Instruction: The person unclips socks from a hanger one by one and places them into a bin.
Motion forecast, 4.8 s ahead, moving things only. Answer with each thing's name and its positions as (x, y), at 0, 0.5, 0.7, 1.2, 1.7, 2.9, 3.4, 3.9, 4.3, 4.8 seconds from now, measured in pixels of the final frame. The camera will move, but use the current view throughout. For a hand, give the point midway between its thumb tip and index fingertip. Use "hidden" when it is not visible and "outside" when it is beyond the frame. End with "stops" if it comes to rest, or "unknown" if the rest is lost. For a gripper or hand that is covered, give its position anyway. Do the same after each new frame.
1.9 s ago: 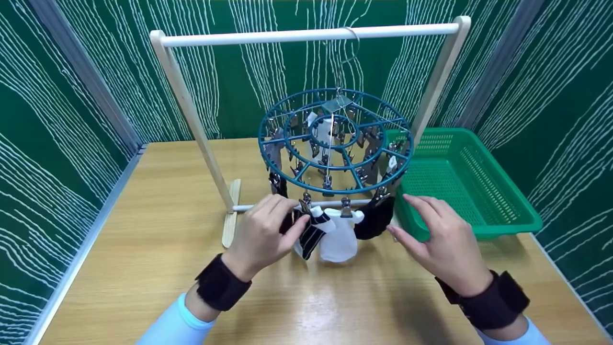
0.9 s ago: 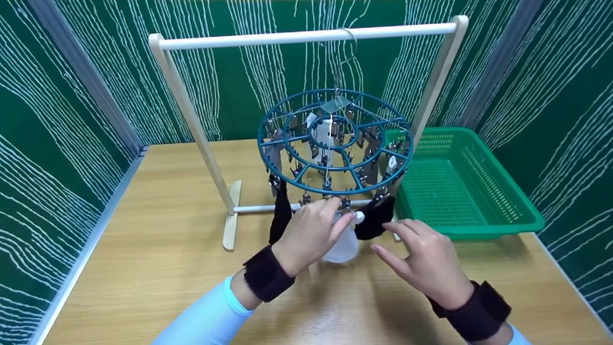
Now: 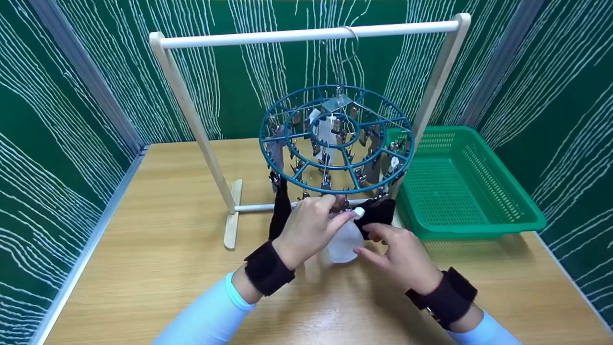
white sock: (345, 241) (343, 241) (342, 240) (340, 244) (340, 246) (348, 258) (360, 263) (390, 248) (424, 210) (449, 166)
right hand: (372, 238) (358, 235) (351, 237) (351, 240) (351, 243) (360, 260) (375, 255) (399, 232) (439, 193) (468, 149)

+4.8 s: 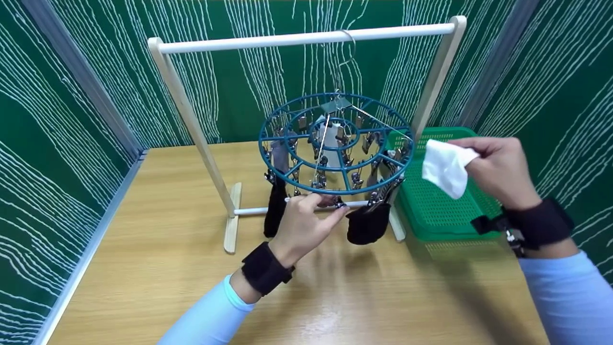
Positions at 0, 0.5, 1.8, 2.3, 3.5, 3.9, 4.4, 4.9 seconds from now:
white sock: (446, 167) (446, 149) (430, 194) (428, 201) (441, 200) stops
left hand: (355, 205) (356, 206) (356, 205) (356, 205) (356, 209) (354, 210) (351, 211) (370, 186)
right hand: (465, 150) (467, 137) (439, 185) (435, 190) (441, 150) (443, 147) (433, 156) (412, 167)

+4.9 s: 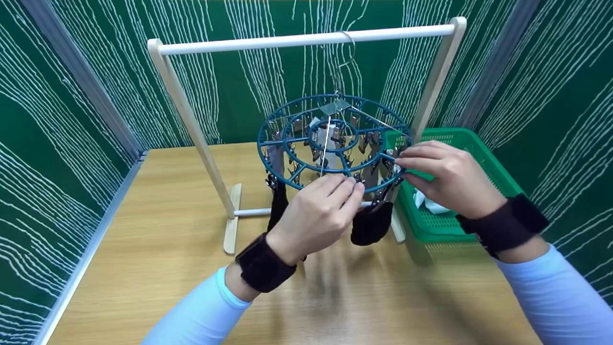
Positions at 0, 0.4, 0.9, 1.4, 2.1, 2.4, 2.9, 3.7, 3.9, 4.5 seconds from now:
left hand: (369, 187) (365, 183) (353, 183) (329, 178) (302, 172) (302, 173) (322, 197) (341, 203) (344, 202) (341, 207)
right hand: (412, 168) (409, 169) (404, 176) (390, 183) (367, 186) stops

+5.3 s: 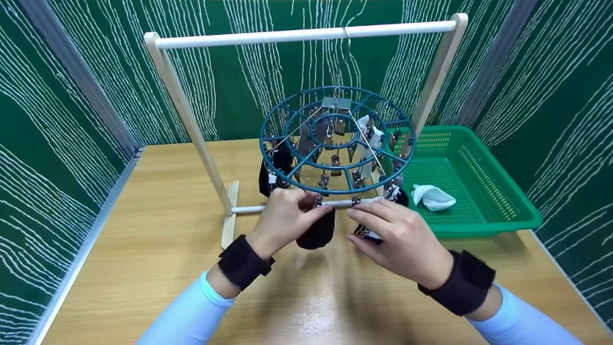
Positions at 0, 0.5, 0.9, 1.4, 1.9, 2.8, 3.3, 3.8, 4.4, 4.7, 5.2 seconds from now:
black sock: (317, 231) (317, 231) (317, 231) (322, 228) (322, 235) (326, 245) (332, 254) (351, 260) (395, 214) (421, 189) (457, 147)
right hand: (359, 221) (352, 231) (340, 221) (335, 219) (333, 228) (337, 244) (344, 253) (356, 240) (399, 198) (427, 172) (469, 127)

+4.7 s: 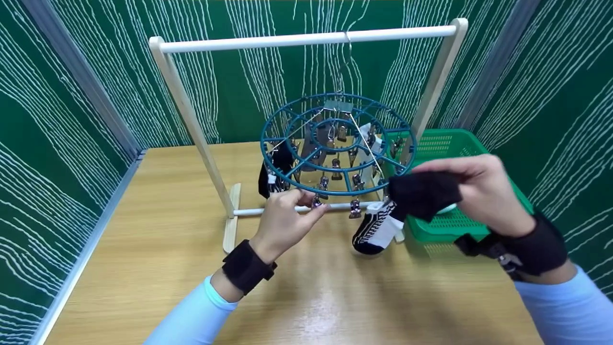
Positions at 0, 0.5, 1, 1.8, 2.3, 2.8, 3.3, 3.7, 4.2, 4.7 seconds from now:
black sock: (423, 194) (459, 151) (460, 141) (438, 163) (427, 189) (426, 201) (432, 201) stops
right hand: (429, 176) (470, 131) (471, 125) (455, 152) (441, 179) (432, 200) (436, 186) (440, 162) (442, 151) (431, 154)

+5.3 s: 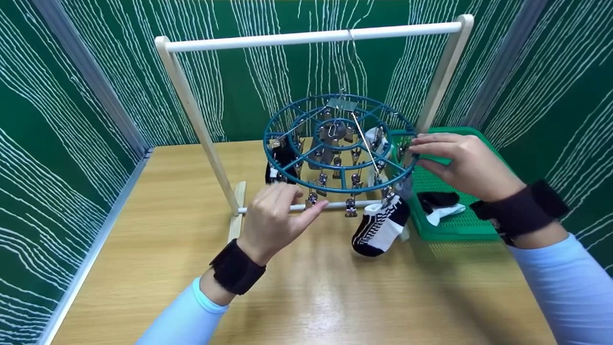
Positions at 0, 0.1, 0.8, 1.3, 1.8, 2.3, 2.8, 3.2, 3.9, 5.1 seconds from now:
left hand: (328, 200) (330, 198) (334, 177) (319, 174) (302, 165) (291, 159) (317, 190) (340, 198) (348, 197) (349, 202)
right hand: (427, 156) (427, 156) (428, 159) (417, 167) (403, 173) (390, 179) (386, 181) (385, 180) (385, 182) (386, 218)

